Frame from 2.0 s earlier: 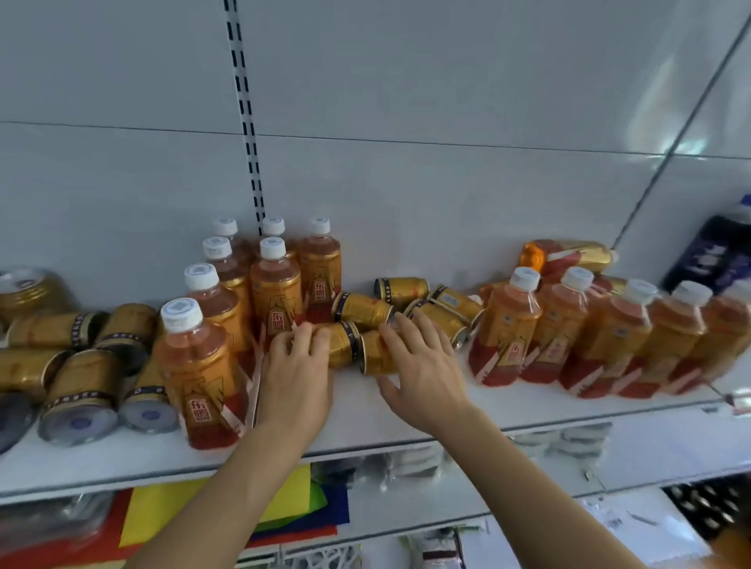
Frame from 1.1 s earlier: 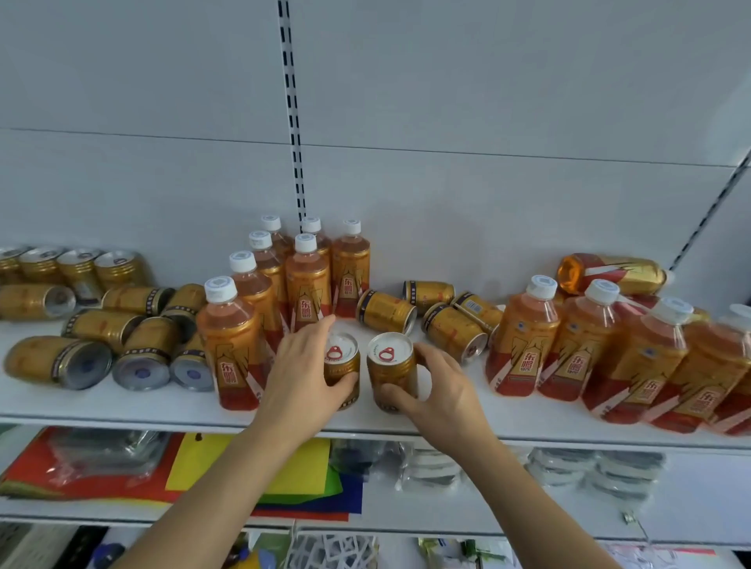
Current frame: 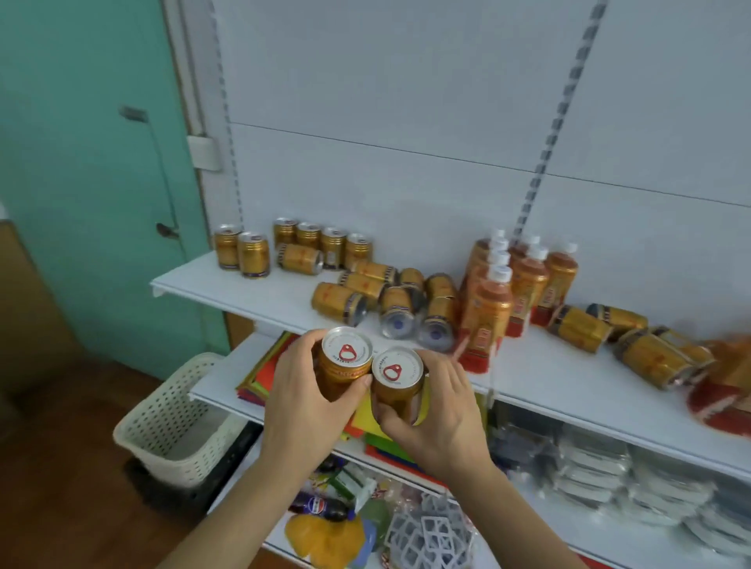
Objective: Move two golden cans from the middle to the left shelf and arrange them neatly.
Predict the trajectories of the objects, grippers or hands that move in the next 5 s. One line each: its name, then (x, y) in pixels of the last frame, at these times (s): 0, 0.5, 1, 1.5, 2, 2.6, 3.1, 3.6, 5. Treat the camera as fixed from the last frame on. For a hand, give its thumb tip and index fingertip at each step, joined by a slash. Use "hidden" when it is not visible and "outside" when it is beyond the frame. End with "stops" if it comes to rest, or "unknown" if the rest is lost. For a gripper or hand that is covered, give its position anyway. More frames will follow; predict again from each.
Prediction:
golden can: (345, 364) (220, 305) (201, 260) (215, 255) (208, 251) stops
golden can: (397, 381) (271, 313) (240, 266) stops
golden can: (652, 358) (652, 358) (652, 358) (652, 358) (652, 358) (652, 358) (652, 358) (652, 358) (635, 357)
left hand: (369, 382)/(332, 339) (241, 312)/(206, 281) (219, 273)/(199, 247) (226, 265)/(216, 244) (220, 248)/(217, 227) (345, 339)/(347, 300) (527, 404)/(531, 351) (597, 366)/(585, 320) (593, 354)/(576, 319)
right hand: (382, 411)/(408, 363) (258, 331)/(287, 288) (226, 281)/(254, 252) (226, 273)/(262, 253) (239, 277)/(278, 257) (360, 370)/(411, 351) (541, 430)/(605, 416) (616, 399)/(666, 380) (621, 372)/(664, 345)

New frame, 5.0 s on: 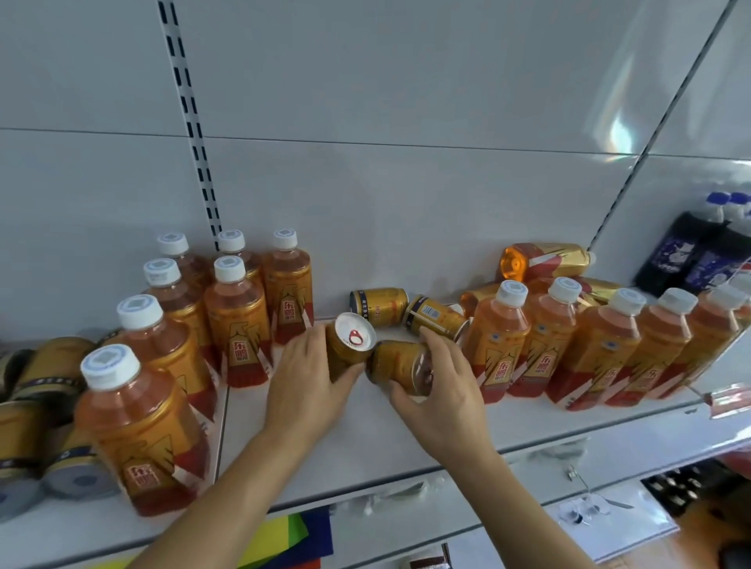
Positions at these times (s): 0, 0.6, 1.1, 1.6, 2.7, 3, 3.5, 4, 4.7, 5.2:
golden can: (349, 345) (346, 370) (276, 465) outside outside outside outside hidden hidden hidden
golden can: (399, 365) (398, 377) (349, 433) outside outside outside outside outside hidden hidden
left hand: (362, 369)/(335, 329) (366, 388)/(334, 346) (310, 466)/(259, 425) outside outside outside outside outside/(5, 464) (363, 388)/(339, 325) (396, 323)/(375, 273)
right hand: (391, 385)/(425, 333) (383, 405)/(413, 349) (333, 472)/(361, 396) outside outside outside outside outside/(148, 464) (391, 415)/(431, 351) (448, 244)/(477, 197)

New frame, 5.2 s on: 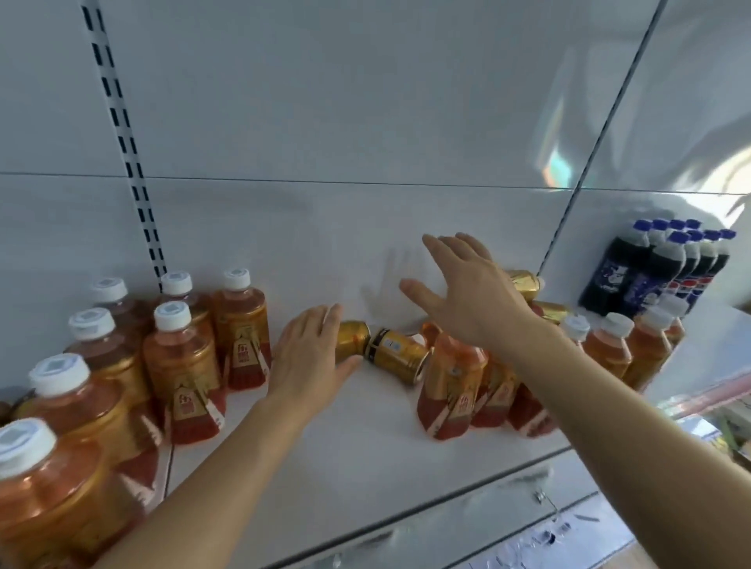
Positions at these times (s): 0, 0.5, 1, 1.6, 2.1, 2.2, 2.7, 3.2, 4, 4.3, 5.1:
golden can: (347, 339) (338, 335) (341, 349) (339, 350) (330, 354) (328, 355) (326, 358) (326, 340) outside hidden outside
golden can: (398, 354) (398, 354) (398, 354) (398, 356) (382, 344) (377, 343) (374, 343) (384, 301) outside hidden outside
left hand: (359, 357)/(336, 307) (352, 349)/(335, 316) (352, 363)/(328, 328) (351, 363)/(325, 327) (342, 368)/(317, 330) (342, 368)/(315, 332) (341, 373)/(317, 333) (356, 353)/(307, 308) outside unknown
right hand: (405, 279)/(430, 232) (407, 288)/(404, 256) (406, 342)/(386, 307) (398, 369)/(394, 345) (388, 356)/(363, 322) (381, 359)/(358, 323) (385, 358)/(367, 325) (385, 315)/(352, 254) outside unknown

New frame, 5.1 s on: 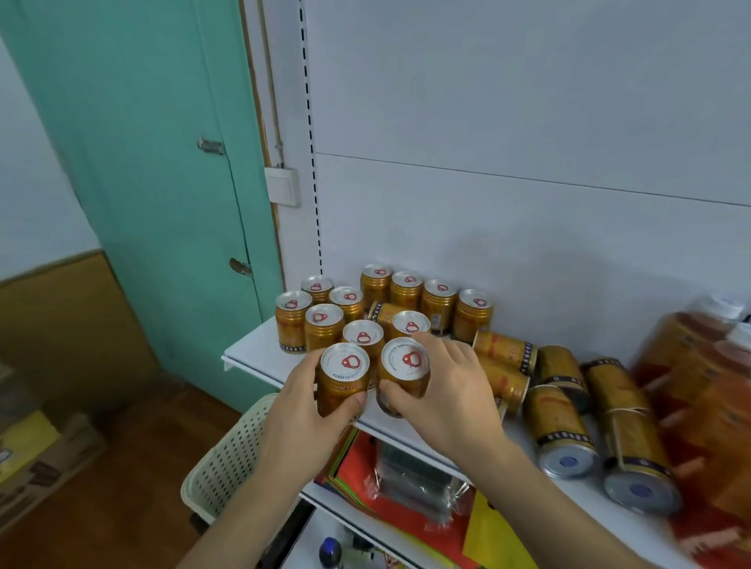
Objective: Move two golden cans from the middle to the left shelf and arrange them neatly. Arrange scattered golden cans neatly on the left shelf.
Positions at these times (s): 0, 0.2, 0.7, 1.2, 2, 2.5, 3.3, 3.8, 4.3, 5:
golden can: (343, 381) (342, 370) stops
golden can: (387, 313) (387, 313) (387, 313) (387, 313) (407, 323) (401, 316) (390, 301) stops
golden can: (470, 411) (470, 411) (470, 411) (470, 411) (470, 411) (470, 411) (470, 411) (470, 411) (464, 408) (438, 386)
left hand: (366, 397)/(334, 352) (358, 385)/(332, 341) (355, 384)/(332, 334) (372, 299)/(377, 278) (404, 322)/(411, 321) (404, 323)/(404, 319) (391, 318)/(405, 296) (425, 304)/(437, 282) (440, 417)/(460, 384) (463, 397)/(479, 364)
right hand: (387, 385)/(413, 341) (382, 379)/(413, 337) (383, 367)/(424, 336) (399, 317)/(438, 293) (434, 306)/(454, 297) (430, 277)/(418, 301) (421, 276)/(419, 290) (445, 326)/(461, 315) (468, 428)/(487, 399) (499, 416)/(512, 371)

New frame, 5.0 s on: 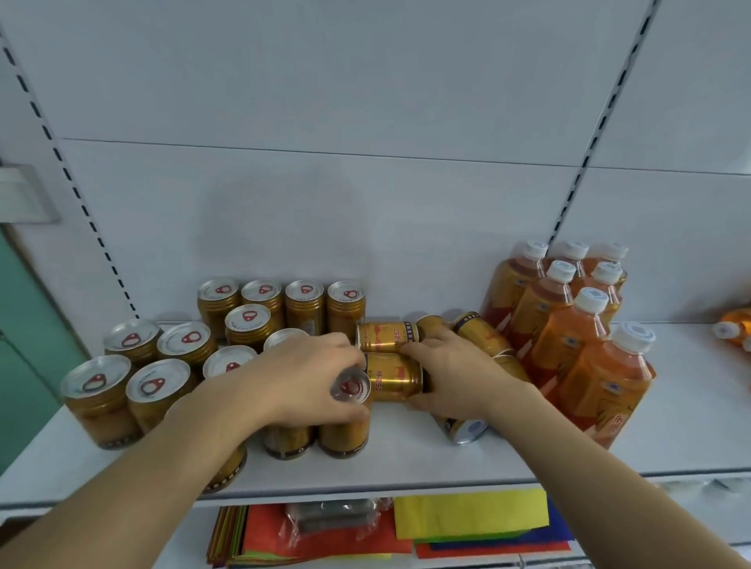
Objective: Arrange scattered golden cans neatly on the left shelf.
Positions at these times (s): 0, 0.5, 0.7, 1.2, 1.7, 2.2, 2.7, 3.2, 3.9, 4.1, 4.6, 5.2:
golden can: (391, 375) (355, 349) (350, 350) (351, 351) (345, 351) hidden hidden hidden hidden hidden hidden hidden
golden can: (387, 336) (387, 336) (387, 336) (387, 340) (377, 331) (372, 336) (370, 327) (369, 318) stops
golden can: (465, 422) (465, 422) (465, 422) (465, 422) (465, 422) (465, 422) (432, 384) (393, 380) (389, 385) stops
golden can: (433, 326) (433, 326) (433, 326) (433, 326) (433, 326) (433, 326) (433, 326) (433, 326) (409, 323) stops
golden can: (481, 334) (481, 334) (481, 334) (481, 334) (481, 334) (481, 334) (481, 334) (481, 334) (481, 334) (481, 334) (467, 332) (450, 320)
left hand: (374, 412)/(375, 366) (353, 355)/(355, 331) (352, 348)/(345, 346) (366, 355)/(351, 352) (362, 340)/(357, 299) (388, 340)/(373, 328) (421, 353)/(417, 315) (413, 376)/(396, 363) (406, 349)/(402, 318) (408, 331)/(403, 307) (429, 342)/(421, 313) (425, 341)/(420, 314)
right hand: (405, 406)/(401, 354) (352, 362)/(346, 327) (356, 358)/(342, 319) (390, 368)/(382, 319) (373, 352)/(382, 316) (420, 341)/(440, 332) (419, 390)/(437, 363) (440, 345)/(439, 322) (414, 343)/(428, 321) (415, 343)/(422, 320) (469, 343)/(480, 312) (440, 340)/(466, 295)

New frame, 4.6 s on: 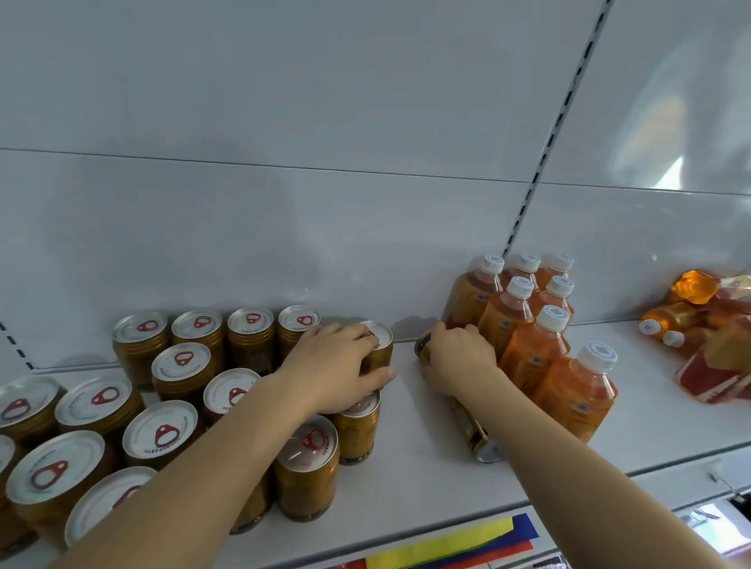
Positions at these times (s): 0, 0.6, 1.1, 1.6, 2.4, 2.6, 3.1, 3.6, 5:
golden can: (429, 350) (410, 341) stops
golden can: (478, 432) (478, 432) (478, 432) (452, 427) (403, 407) (401, 399) (397, 385) stops
golden can: (23, 408) (23, 408) (23, 408) (23, 408) (23, 408) (23, 408) (23, 408) (9, 407) (8, 360)
golden can: (142, 345) (142, 345) (142, 345) (142, 345) (142, 345) (142, 345) (142, 345) (138, 345) (107, 355)
left hand: (394, 369)/(382, 335) (391, 369)/(381, 336) (396, 369)/(384, 337) (407, 395)/(394, 354) (368, 394)/(351, 339) (279, 380)/(262, 336) (52, 379)/(64, 348) (59, 399)/(68, 375) (48, 350)/(57, 327)
right hand: (431, 361)/(439, 327) (404, 362)/(427, 312) (427, 354)/(444, 333) (442, 408)/(444, 377) (390, 383)/(393, 357) (313, 377)/(319, 349) (151, 358)/(161, 329) (145, 339)/(156, 326) (106, 348)/(110, 336)

